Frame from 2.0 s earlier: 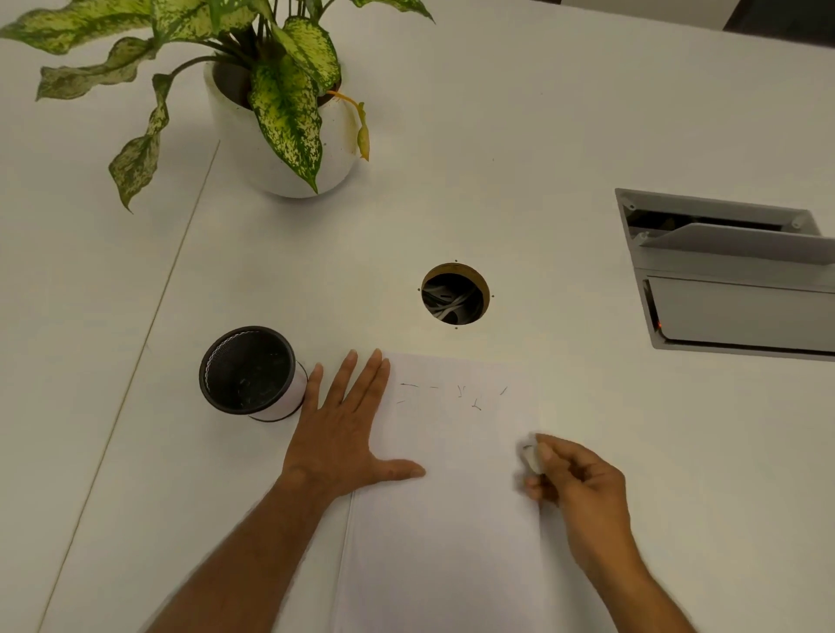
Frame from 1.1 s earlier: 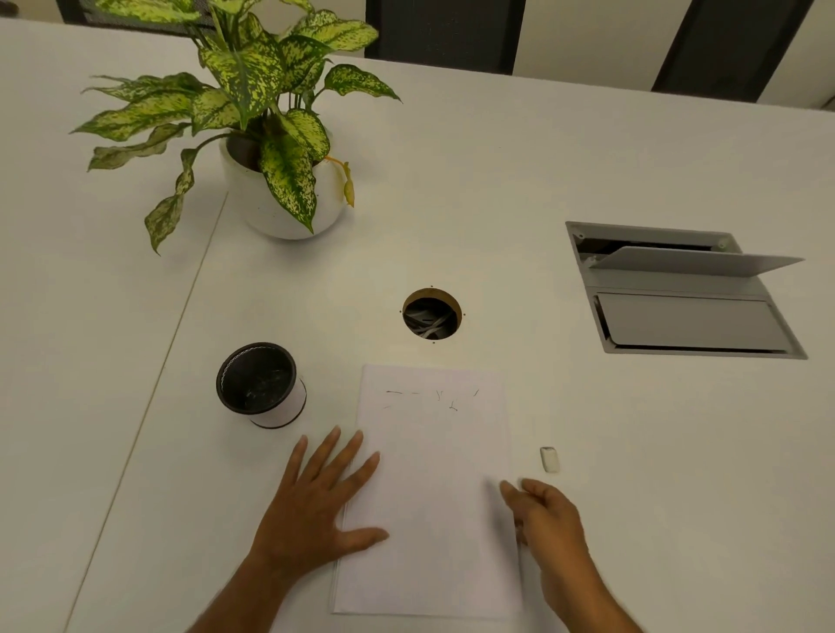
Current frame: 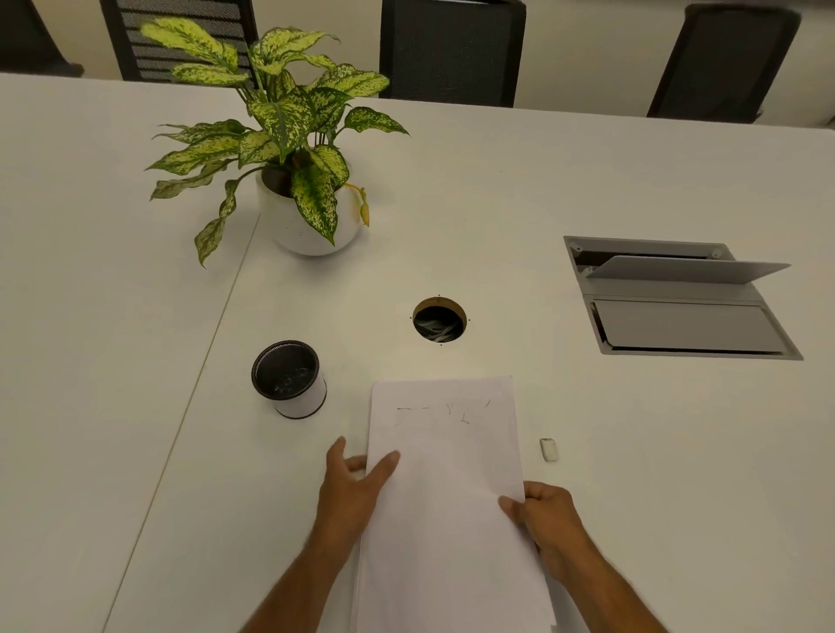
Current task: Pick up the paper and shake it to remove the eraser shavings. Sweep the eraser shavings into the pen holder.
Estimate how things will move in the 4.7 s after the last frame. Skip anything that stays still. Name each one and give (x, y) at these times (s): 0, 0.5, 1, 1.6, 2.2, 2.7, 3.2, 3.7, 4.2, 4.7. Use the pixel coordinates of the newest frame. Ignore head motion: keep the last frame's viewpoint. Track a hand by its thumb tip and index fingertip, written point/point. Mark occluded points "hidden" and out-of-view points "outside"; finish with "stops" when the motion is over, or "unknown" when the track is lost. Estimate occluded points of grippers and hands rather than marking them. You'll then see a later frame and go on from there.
stack of white paper: (449, 506) (469, 518) (489, 592) outside (506, 599) (477, 501) (453, 442) (444, 448) stops
left hand: (399, 462)/(357, 443) (393, 519)/(390, 515) outside/(386, 619) (397, 624)/(398, 602) (386, 592)/(380, 557) (393, 475)/(387, 450) (395, 424)/(389, 408) (390, 433)/(380, 415) (382, 433)/(343, 427) (336, 383)/(262, 366)
right hand: (504, 508)/(497, 495) (543, 546)/(540, 540) outside outside/(688, 573) outside/(656, 525) (551, 523)/(552, 502) (505, 455)/(528, 459) (488, 457)/(496, 444) (489, 451)/(517, 422) (501, 494)/(520, 464)

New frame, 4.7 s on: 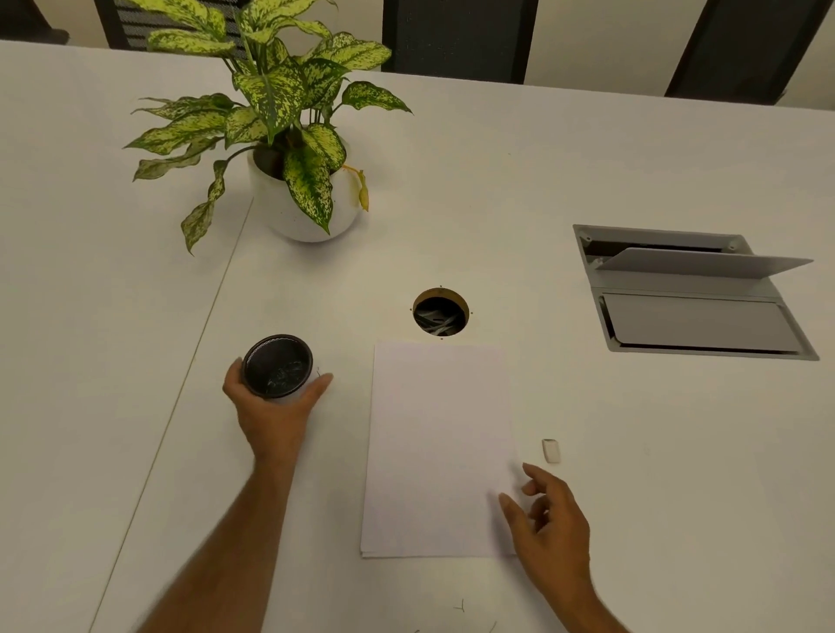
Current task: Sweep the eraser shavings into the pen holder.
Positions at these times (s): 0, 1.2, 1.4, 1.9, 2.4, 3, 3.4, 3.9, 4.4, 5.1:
black and white pen holder: (280, 371) outside outside outside outside outside outside outside outside outside
left hand: (330, 380)/(253, 361) outside outside outside outside outside outside outside outside outside
right hand: (501, 500)/(523, 469) outside/(446, 603) outside outside outside outside outside outside outside outside

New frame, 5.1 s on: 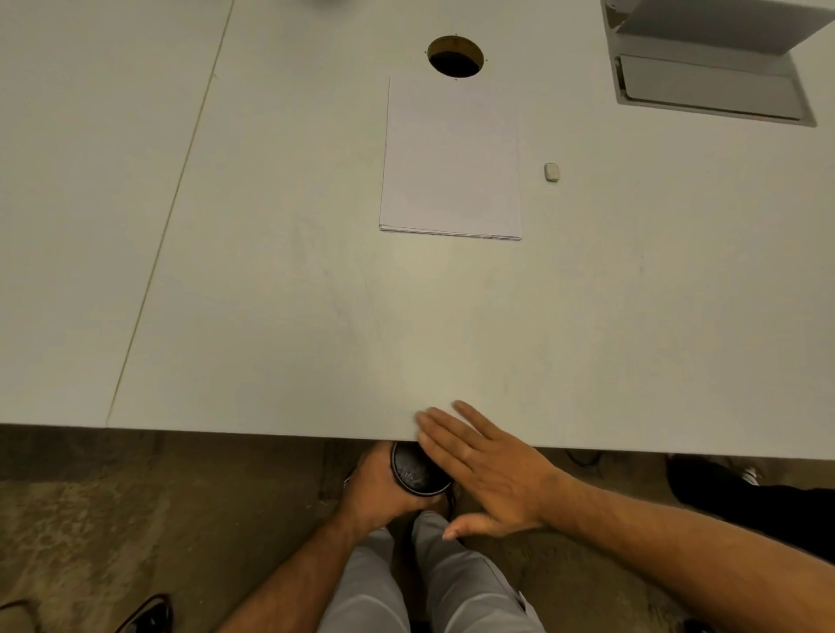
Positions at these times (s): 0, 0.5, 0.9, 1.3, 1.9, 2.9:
black and white pen holder: (421, 466) (413, 476) (424, 492) (408, 270) (328, 92) (326, 63)
left hand: (444, 503)/(425, 453) (440, 511)/(417, 451) (465, 513)/(433, 432) (460, 320)/(393, 238) (368, 122)/(309, 72) (359, 84)/(304, 45)
right hand: (446, 531)/(420, 432) (447, 562)/(417, 467) (498, 403)/(513, 325) (524, 244)/(566, 185) (481, 148)/(524, 109) (464, 155)/(499, 126)

